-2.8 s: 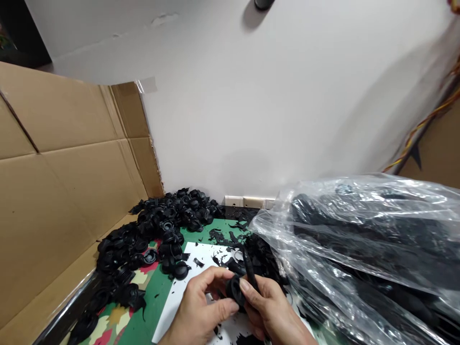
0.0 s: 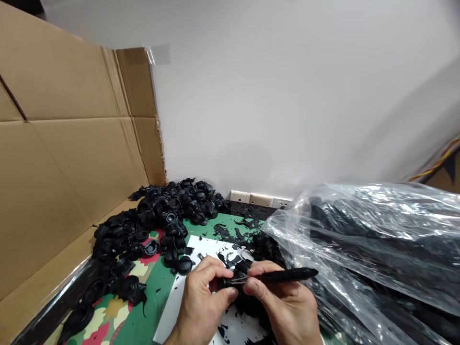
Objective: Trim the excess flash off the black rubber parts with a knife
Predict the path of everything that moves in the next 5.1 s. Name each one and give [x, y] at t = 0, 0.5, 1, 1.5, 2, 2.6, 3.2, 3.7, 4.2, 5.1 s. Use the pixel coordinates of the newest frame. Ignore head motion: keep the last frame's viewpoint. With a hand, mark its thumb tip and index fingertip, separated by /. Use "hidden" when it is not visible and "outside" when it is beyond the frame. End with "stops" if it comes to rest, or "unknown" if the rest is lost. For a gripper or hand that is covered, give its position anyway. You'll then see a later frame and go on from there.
black-handled trimming knife: [279, 276] [308, 274] [282, 282] [278, 285] [296, 288] [289, 271] [281, 265] [241, 269] [257, 255] [249, 255]
black ribbed rubber part: [224, 285] [229, 286] [227, 287] [225, 288] [230, 290] [230, 285] [225, 274] [227, 278] [236, 274] [233, 277]
left hand: [234, 290]/[237, 279] [234, 294]/[237, 285] [238, 296]/[239, 284] [241, 293]/[239, 284] [237, 300]/[240, 291] [234, 294]/[235, 282] [231, 283]/[224, 267] [233, 285]/[232, 276] [238, 282]/[230, 265] [235, 282]/[233, 273]
right hand: [247, 276]/[252, 276] [267, 265]/[270, 266] [252, 280]/[255, 280] [247, 284]/[249, 280] [260, 272]/[258, 277] [268, 271]/[263, 279] [263, 265]/[256, 271] [236, 277]/[233, 281] [244, 264]/[248, 280] [240, 266]/[240, 279]

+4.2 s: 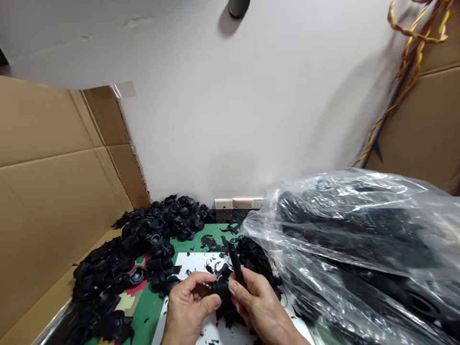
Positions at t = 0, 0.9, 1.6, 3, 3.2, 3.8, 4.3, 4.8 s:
black-handled trimming knife: [236, 265] [231, 266] [219, 283] [234, 283] [238, 279] [239, 278] [239, 276] [258, 269]
black ribbed rubber part: [219, 288] [218, 291] [212, 300] [215, 293] [216, 290] [214, 292] [206, 295] [207, 296]
left hand: [221, 296]/[214, 280] [220, 297]/[217, 287] [211, 303]/[218, 299] [227, 307]/[221, 277] [221, 300]/[216, 280] [216, 295]/[214, 285] [210, 293]/[212, 294] [209, 290]/[213, 296]
right hand: [223, 276]/[231, 291] [222, 279]/[226, 293] [227, 292]/[222, 301] [221, 291]/[221, 299] [221, 288]/[224, 302] [221, 286]/[226, 302] [225, 283]/[224, 287] [239, 274]/[233, 273]

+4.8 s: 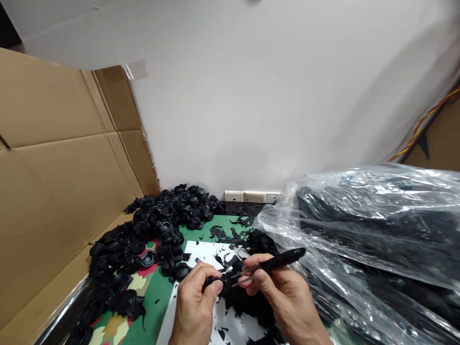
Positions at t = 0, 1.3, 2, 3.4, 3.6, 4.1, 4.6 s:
black-handled trimming knife: [274, 263] [289, 262] [271, 276] [268, 289] [283, 289] [275, 270] [264, 284]
black ribbed rubber part: [216, 283] [219, 288] [218, 288] [221, 294] [226, 302] [222, 296] [220, 298]
left hand: [219, 278]/[223, 283] [225, 286]/[228, 287] [223, 287]/[228, 286] [239, 294]/[236, 295] [236, 301]/[236, 302] [227, 300]/[232, 297] [231, 296]/[232, 296]
right hand: [254, 266]/[246, 264] [262, 259]/[258, 258] [248, 281]/[243, 281] [242, 292]/[236, 295] [255, 279]/[250, 283] [255, 274]/[249, 278] [243, 290]/[236, 289]

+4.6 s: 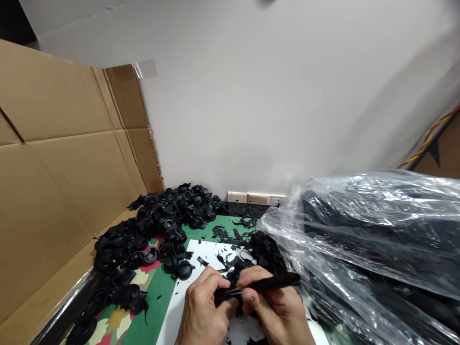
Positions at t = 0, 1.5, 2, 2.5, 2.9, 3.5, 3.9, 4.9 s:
black-handled trimming knife: [267, 284] hidden [296, 258] [288, 242] [278, 252] [284, 260] [315, 265] [280, 271]
black ribbed rubber part with flash: hidden [241, 273] [242, 261] [228, 303] [231, 314] [214, 315] [225, 261] [237, 279]
left hand: [234, 294]/[235, 294] [272, 312]/[276, 300] [225, 250]/[228, 250] [206, 277]/[222, 282] [228, 277]/[232, 286] [208, 325]/[209, 308] [229, 253]/[212, 257] [237, 274]/[225, 275]

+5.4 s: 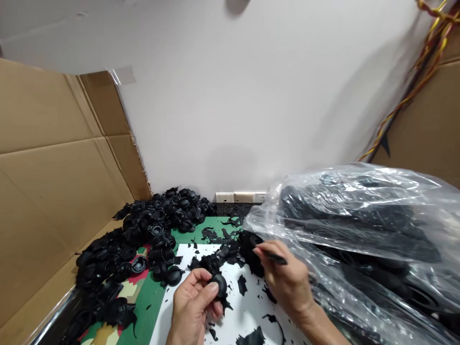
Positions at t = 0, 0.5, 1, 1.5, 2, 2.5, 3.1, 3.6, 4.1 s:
black-handled trimming knife: [272, 257] [262, 263] [230, 275] [219, 296] [257, 262] [241, 274] [259, 255] [236, 285] [249, 270]
black ribbed rubber part with flash: [218, 287] [212, 276] [216, 276] [218, 279] [219, 283] [223, 282] [225, 287] [221, 288] [232, 289]
left hand: [221, 278]/[210, 277] [213, 269]/[202, 271] [222, 276]/[207, 280] [225, 285]/[207, 288] [222, 279]/[210, 272] [229, 293]/[216, 271] [230, 296]/[218, 272] [230, 296]/[214, 263] [239, 296]/[224, 276]
right hand: [257, 252]/[251, 256] [240, 266]/[241, 271] [237, 281]/[228, 282] [239, 287]/[232, 288] [242, 261]/[245, 276] [227, 274]/[234, 287] [252, 251]/[252, 263] [231, 281]/[230, 293] [239, 263]/[241, 281]

